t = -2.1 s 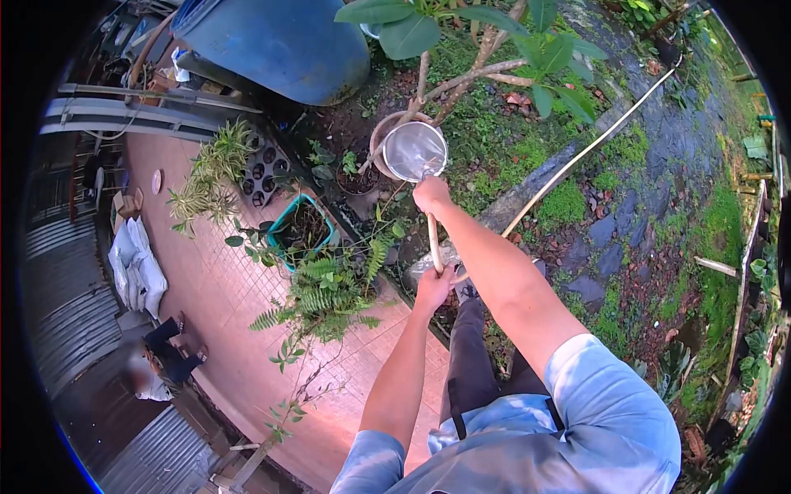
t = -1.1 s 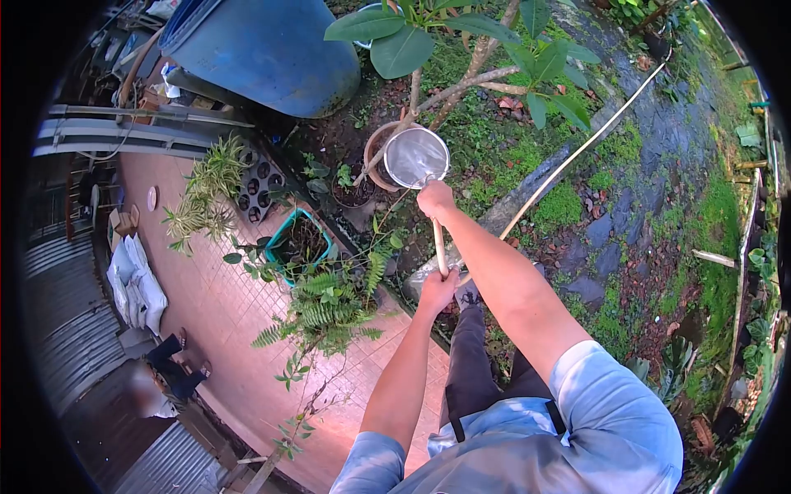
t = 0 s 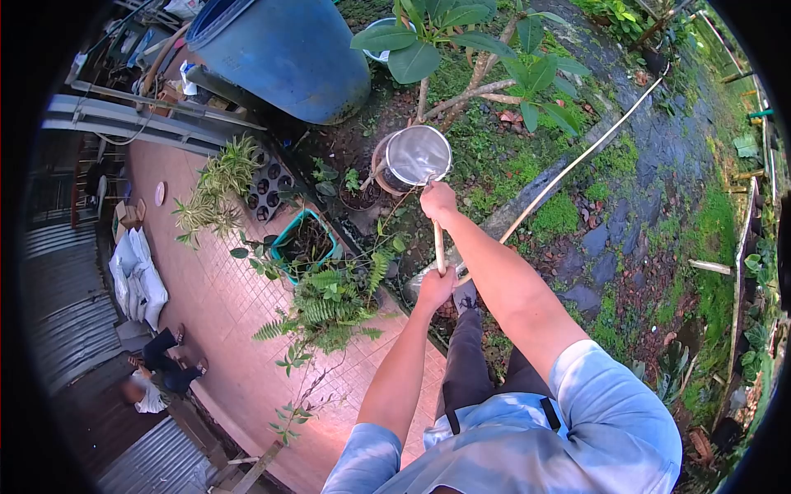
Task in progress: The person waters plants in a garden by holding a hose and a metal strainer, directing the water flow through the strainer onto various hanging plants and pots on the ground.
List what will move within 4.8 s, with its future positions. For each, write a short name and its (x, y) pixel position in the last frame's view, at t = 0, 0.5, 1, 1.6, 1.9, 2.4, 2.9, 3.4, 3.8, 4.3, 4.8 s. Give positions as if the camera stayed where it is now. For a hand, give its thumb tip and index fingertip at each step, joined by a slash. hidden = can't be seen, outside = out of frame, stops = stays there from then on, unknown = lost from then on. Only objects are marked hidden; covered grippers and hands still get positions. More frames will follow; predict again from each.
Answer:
round metal mesh strainer: (419, 156) (482, 143) (716, 148) hidden hidden hidden hidden hidden hidden hidden hidden
beige garden hose: (440, 247) (483, 246) (665, 236) (745, 260) (759, 241) (762, 169) (757, 152) hidden (741, 94) (724, 82) (736, 84)
left hand: (452, 265)/(454, 283) (483, 271)/(471, 288) (662, 259)/(634, 269) (738, 271)/(721, 271) (757, 255)/(742, 251) (765, 179)/(752, 180) (742, 157)/(734, 166) unknown
right hand: (422, 202)/(424, 202) (485, 181)/(478, 185) (699, 180)/(693, 180) (771, 228)/(768, 222) (777, 209)/(773, 204) unknown

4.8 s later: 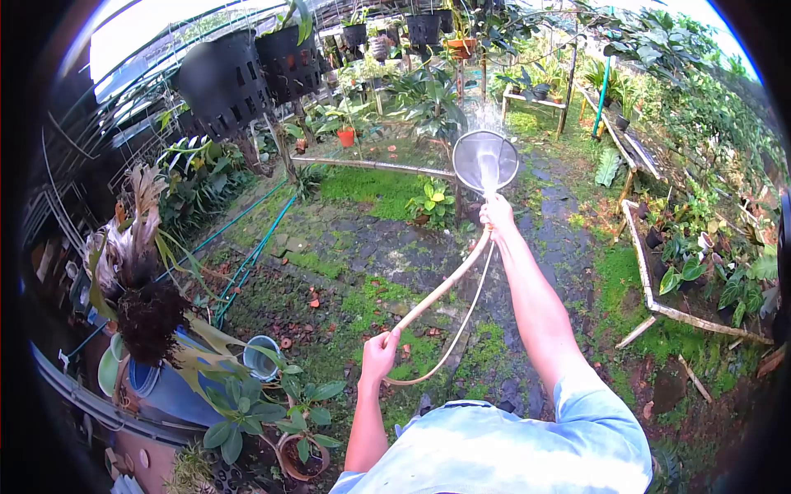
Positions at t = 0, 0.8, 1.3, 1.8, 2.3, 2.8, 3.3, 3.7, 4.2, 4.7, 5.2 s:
round metal mesh strainer: (486, 162) (427, 17) outside outside (442, 5) (392, 21) (390, 50) (401, 67) (420, 57) (398, 73) (400, 71)
beige garden hose: (446, 284) (416, 144) (454, 118) (452, 106) (430, 119) (360, 152) (386, 195) (421, 240) (429, 250) (403, 262) (400, 268)
left hand: (397, 330)/(392, 350) (357, 230)/(354, 274) (407, 185)/(399, 232) (416, 160)/(405, 205) (387, 177)/(380, 219) (317, 232)/(321, 270) (337, 278)/(336, 308) (373, 323)/(372, 347) (374, 337)/(377, 361) (351, 345)/(354, 368) (354, 348)/(358, 371)
right hand: (488, 195)/(486, 197) (441, 33)/(443, 35) (471, 16)/(471, 16) (468, 12)/(466, 13) (456, 21)/(452, 26) (397, 37)/(397, 46) (404, 74)/(403, 85) (428, 104)/(421, 112) (447, 104)/(441, 109) (424, 118)/(415, 123) (421, 117)/(414, 122)

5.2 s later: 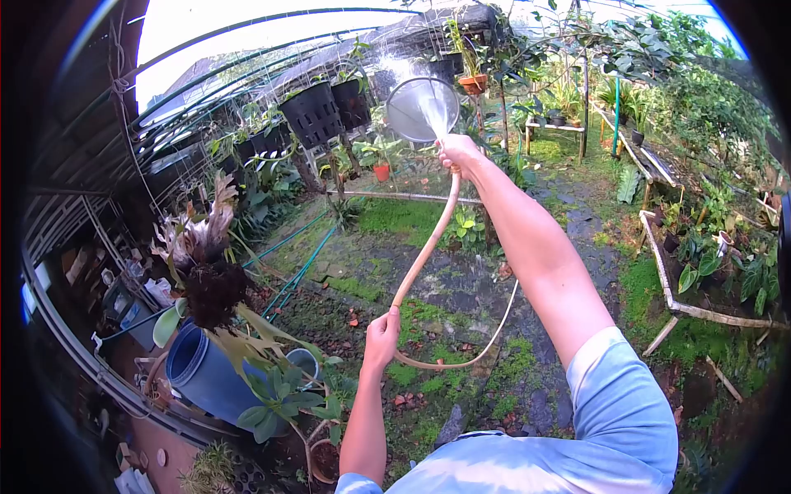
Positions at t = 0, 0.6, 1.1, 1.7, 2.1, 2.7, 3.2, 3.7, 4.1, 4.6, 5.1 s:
round metal mesh strainer: (423, 109) (429, 111) (425, 122) (416, 119) (420, 116) (430, 118) (453, 145) (430, 139) (427, 131) (411, 136) (402, 136)
beige garden hose: (429, 246) (426, 245) (429, 250) (432, 245) (434, 246) (438, 248) (437, 262) (428, 264) (412, 257) (411, 258) (417, 260)
left hand: (393, 309)/(395, 332) (387, 309)/(392, 331) (392, 311)/(396, 333) (394, 310)/(398, 332) (395, 310)/(398, 333) (399, 312)/(402, 335) (396, 316)/(396, 339) (388, 317)/(389, 338) (376, 314)/(380, 334) (375, 314)/(378, 334) (384, 315)/(385, 334)
right hand: (440, 141)/(435, 144) (441, 144)/(436, 147) (438, 153)/(433, 158) (434, 149)/(430, 154) (437, 150)/(433, 154) (445, 150)/(440, 154) (460, 172)/(455, 175) (445, 168)/(441, 172) (434, 162)/(431, 166) (425, 166)/(421, 170) (421, 163)/(417, 169)

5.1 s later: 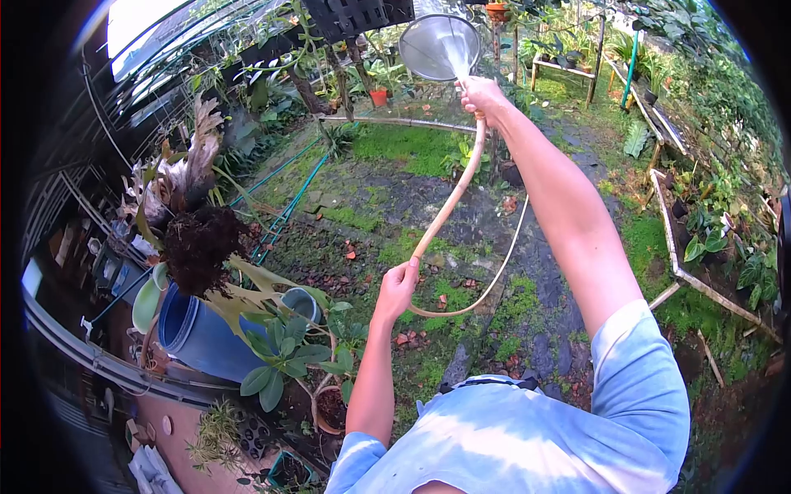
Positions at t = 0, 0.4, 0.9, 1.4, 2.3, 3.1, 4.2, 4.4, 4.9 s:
round metal mesh strainer: (440, 47) (462, 47) (500, 34) (490, 18) (426, 24) (464, 7) hidden outside outside
beige garden hose: (456, 194) (482, 183) (525, 157) (508, 139) (470, 153) (486, 149) (607, 121) (591, 174) (396, 138)
left hand: (414, 260)/(414, 282) (443, 247)/(443, 269) (492, 217)/(493, 239) (472, 204)/(476, 226) (437, 224)/(444, 243) (447, 219)/(444, 238) (512, 326)/(495, 335) (474, 362)/(472, 352) (336, 323)/(353, 326)
right hand: (461, 81)/(456, 87) (486, 75)/(479, 80) (518, 65)/(512, 68) (502, 48)/(497, 52) (452, 56)/(447, 61) (489, 40)/(488, 47) unknown

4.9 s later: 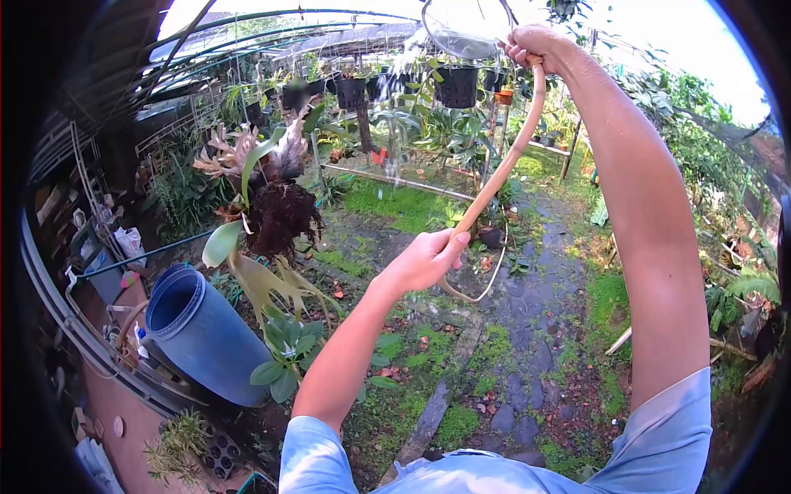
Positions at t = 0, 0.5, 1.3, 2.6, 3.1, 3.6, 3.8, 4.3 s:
round metal mesh strainer: (468, 23) (504, 9) (522, 24) (409, 12) (398, 27) (384, 33) (390, 33) (388, 27)
beige garden hose: (510, 159) (527, 157) (553, 187) (450, 161) (414, 153) (423, 137) (425, 143) (428, 145)
left hand: (467, 236)/(456, 257) (473, 236)/(463, 257) (502, 259)/(488, 280) (419, 247)/(416, 277) (390, 230)/(392, 264) (412, 207)/(413, 243) (413, 204)/(414, 241) (412, 212)/(411, 247)
right hand: (508, 38)/(502, 46) (535, 35)/(534, 44) (557, 58)/(555, 68) (440, 38)/(440, 44) (412, 46)/(414, 53) stops

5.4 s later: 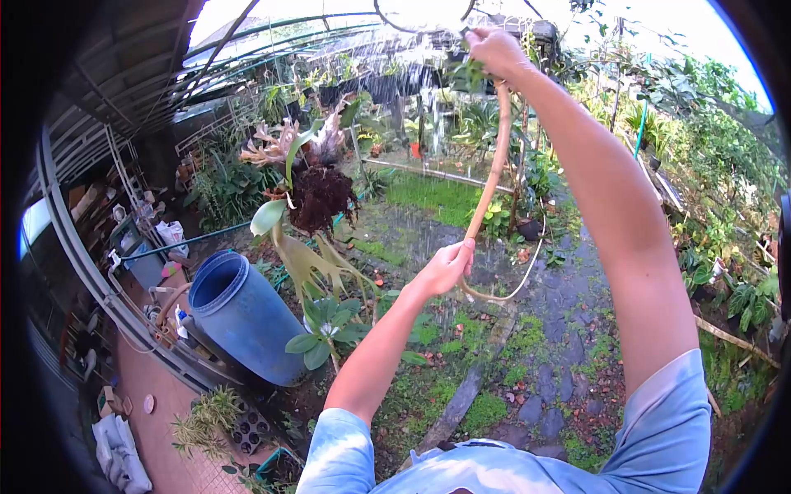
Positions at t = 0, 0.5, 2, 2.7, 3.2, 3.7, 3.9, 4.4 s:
round metal mesh strainer: (424, 9) (485, 43) (470, 137) (444, 106) (454, 36) (415, 38) (403, 40) (425, 49)
beige garden hose: (497, 165) (539, 206) (469, 295) (462, 255) (479, 173) (459, 168) (439, 176) (431, 185)
left hand: (469, 241)/(467, 267) (496, 279)/(490, 301) (445, 343)/(449, 362) (449, 317)/(457, 340) (454, 255)/(457, 292) (432, 243)/(435, 278) (416, 245)/(422, 279) (405, 255)/(411, 287)
right hand: (468, 37)/(469, 40) (518, 83)/(515, 93) (480, 195)/(474, 196) (452, 155)/(449, 157) (469, 66)/(468, 72) (435, 73)/(441, 78) (422, 71)/(427, 79) (432, 82)/(436, 91)

